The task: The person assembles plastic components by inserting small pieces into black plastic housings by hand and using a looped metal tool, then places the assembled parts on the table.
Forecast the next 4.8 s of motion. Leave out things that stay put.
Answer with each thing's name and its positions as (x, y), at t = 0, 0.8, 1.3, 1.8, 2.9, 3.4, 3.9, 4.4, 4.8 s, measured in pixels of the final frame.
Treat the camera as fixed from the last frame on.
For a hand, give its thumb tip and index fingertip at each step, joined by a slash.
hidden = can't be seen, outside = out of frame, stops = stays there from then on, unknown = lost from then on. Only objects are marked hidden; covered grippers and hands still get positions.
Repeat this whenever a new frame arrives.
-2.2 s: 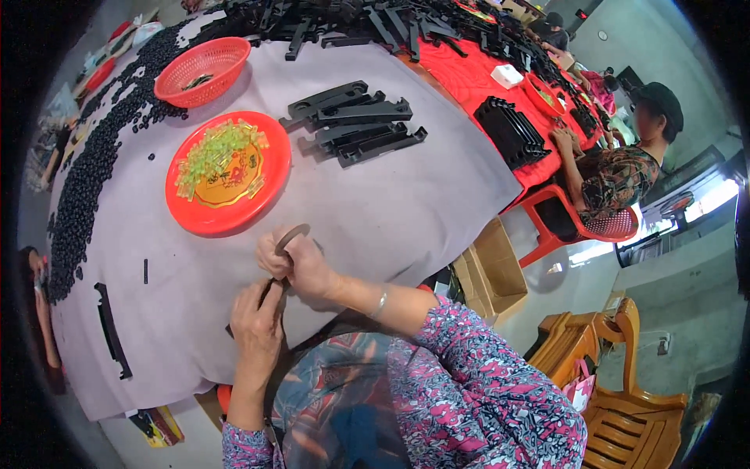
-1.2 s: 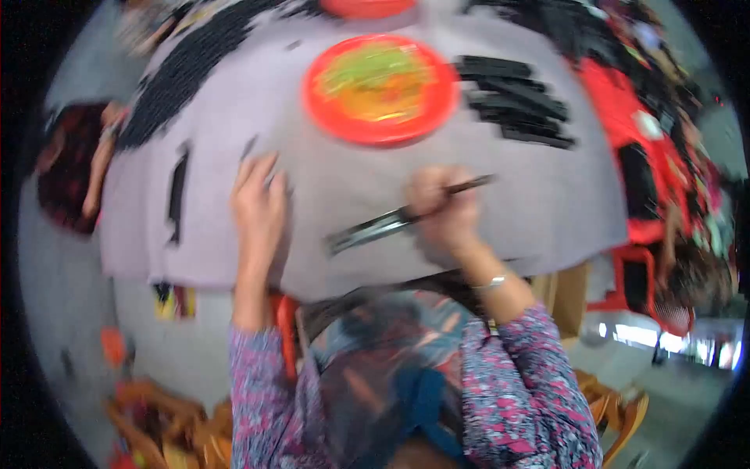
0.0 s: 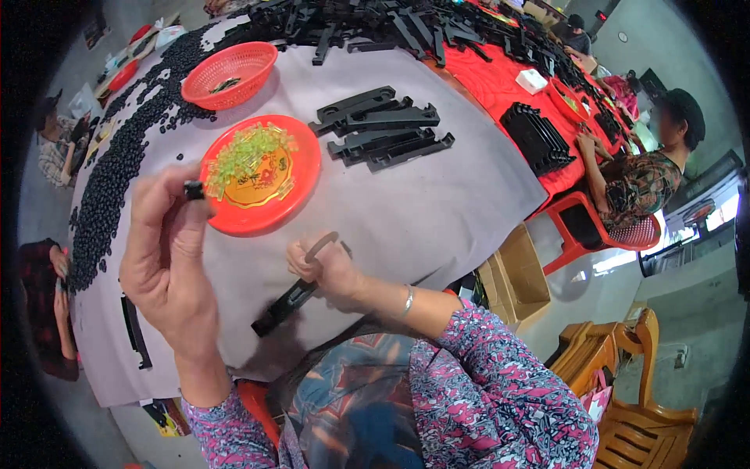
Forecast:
looped metal tool: (314, 257) (312, 254) (311, 252) (346, 229) (329, 238) (305, 265) (317, 251) (351, 219) (346, 223)
small black plastic strip: (195, 190) (183, 243) stops
left hand: (193, 206)/(186, 168) (246, 131)/(278, 67) (177, 250)/(175, 234) (296, 307)/(290, 292) (309, 303)/(310, 283) stops
right hand: (307, 237)/(322, 266) (299, 241)/(312, 266) (316, 235)/(320, 261) (363, 179)/(350, 233) (326, 197)/(335, 242) (283, 264)/(309, 263) (305, 215)/(320, 247) (352, 185)/(355, 223) (346, 191)/(350, 228)

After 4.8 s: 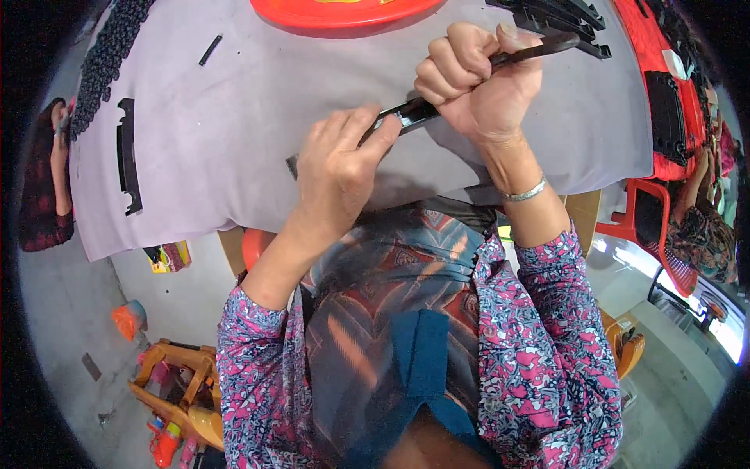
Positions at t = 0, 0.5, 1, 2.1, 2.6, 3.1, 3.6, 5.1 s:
looped metal tool: (489, 63) (488, 63) (485, 62) (489, 67) (544, 50) (441, 164) (497, 171) (527, 114)
black plastic housing: (375, 129) (376, 130) (374, 130) (372, 133) (386, 130) (391, 125) (388, 112) (396, 139)
left hand: (379, 142)/(390, 122) (378, 143)/(392, 119) (378, 144)/(392, 120) (394, 134)/(384, 122) (370, 137)/(381, 107) (361, 94)/(409, 60) (401, 153)/(376, 99) (395, 158)/(407, 145)
right hand: (513, 26)/(488, 73) (510, 24)/(485, 73) (506, 22)/(483, 72) (529, 34)/(493, 78) outside/(531, 59) (436, 151)/(422, 170) (486, 149)/(471, 187) (562, 65)/(533, 124)

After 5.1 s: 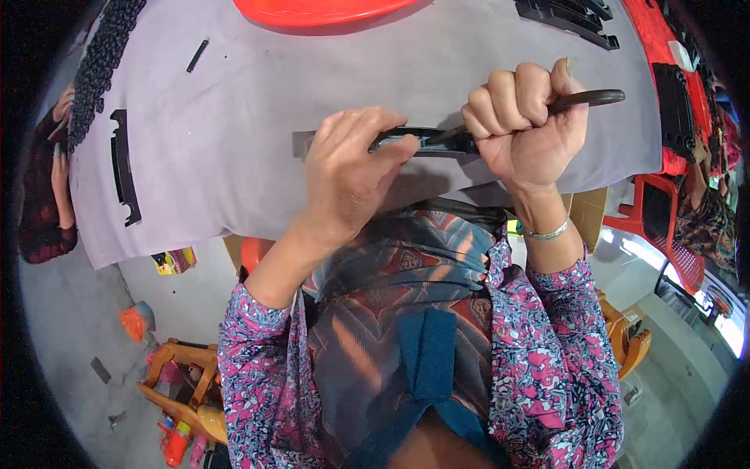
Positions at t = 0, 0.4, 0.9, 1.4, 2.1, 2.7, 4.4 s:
looped metal tool: (533, 111) (519, 111) (535, 110) (530, 110) (510, 108) (493, 63) (492, 60)
black plastic housing: (393, 141) (391, 142) (393, 143) (391, 142) (391, 142) (403, 135) (395, 122)
left hand: (394, 158)/(406, 145) (399, 158)/(409, 147) (400, 161)/(412, 148) (397, 157)/(413, 146) (397, 154)/(411, 144) (366, 148)/(363, 112) (383, 143)/(373, 122)
right hand: (572, 58)/(540, 122) (550, 56)/(526, 118) (567, 61)/(539, 125) (562, 60)/(534, 118) (535, 56)/(510, 114) (458, 49)/(476, 54) (415, 138)/(425, 121)

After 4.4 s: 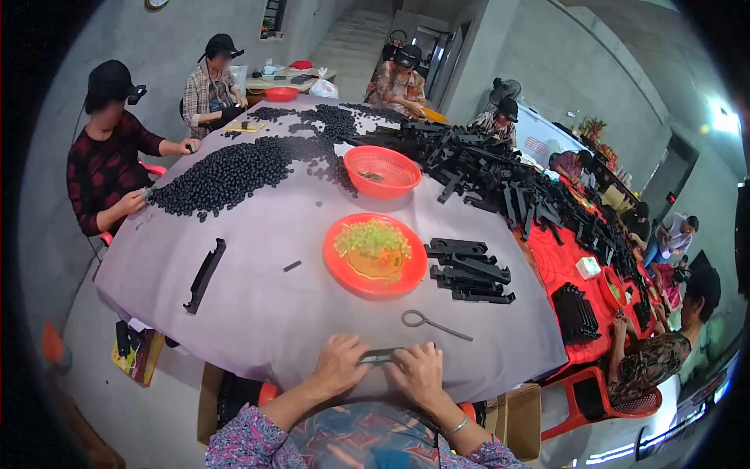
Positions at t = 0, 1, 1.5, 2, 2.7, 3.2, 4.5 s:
black plastic housing: (380, 355) (383, 356) (376, 358) (386, 361) (220, 273) (208, 279) (214, 280)
left hand: (370, 366)/(368, 353) (369, 364)/(368, 350) (364, 367)/(364, 352) (373, 369)/(374, 355) (218, 291)/(206, 283) (206, 298)/(185, 282) (343, 349)/(343, 340)
right hand: (389, 366)/(396, 357) (398, 366)/(401, 355) (391, 372)/(389, 357) (385, 370)/(388, 365) (399, 365)/(401, 362) (392, 371)/(394, 368) (372, 369)/(375, 365)

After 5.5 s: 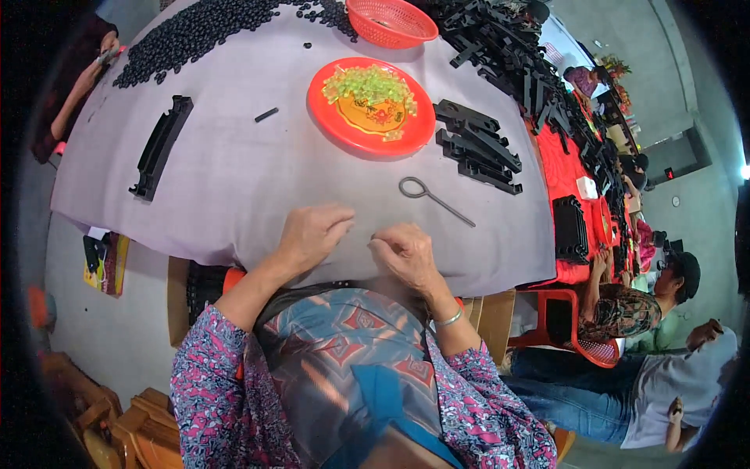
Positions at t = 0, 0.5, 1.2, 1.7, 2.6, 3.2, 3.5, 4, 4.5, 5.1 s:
left hand: (348, 225)/(350, 214) (350, 225)/(350, 215) (351, 222)/(351, 214) (353, 224)/(353, 215) (353, 132)/(341, 130) (328, 118)/(329, 116) (316, 99)/(317, 103) (311, 91)/(300, 75) (338, 117)/(320, 108) (314, 92)/(318, 77)

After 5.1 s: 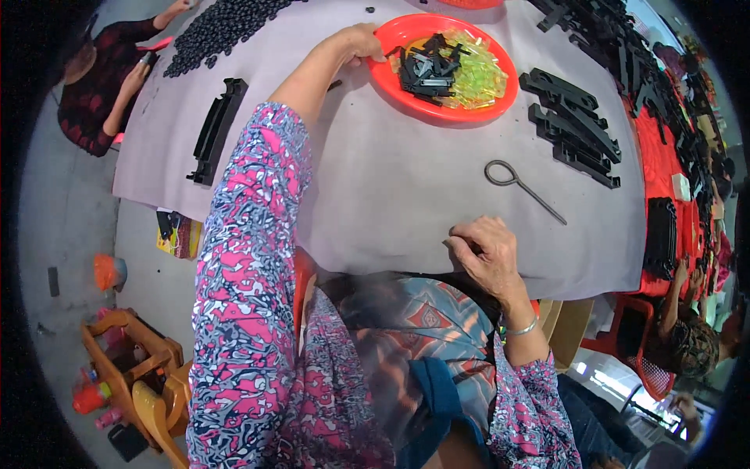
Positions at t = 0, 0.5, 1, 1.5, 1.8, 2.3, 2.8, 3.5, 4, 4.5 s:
small black plastic strip: (334, 86) (336, 82) (361, 35) hidden hidden hidden hidden hidden hidden hidden
black plastic housing: (587, 170) (587, 170) (587, 170) (587, 170) (587, 170) (583, 163) (542, 161) (452, 206) (467, 190) (445, 203)
left hand: (385, 58)/(389, 42) (332, 86)/(332, 76) (353, 46)/(346, 45) (406, 120)/(405, 110) (405, 202)/(407, 189) (408, 201)/(412, 187) (414, 211)/(411, 175) (418, 216)/(424, 191) (428, 236)/(441, 210) (435, 225)/(440, 185)
right hand: (451, 240)/(458, 237) (452, 238)/(458, 235) (449, 241)/(457, 238) (447, 239)/(453, 233) (502, 208)/(506, 199) (585, 176)/(589, 161) (550, 186)/(547, 176) (490, 229)/(492, 224) (455, 204)/(446, 198) (453, 222)/(454, 197)

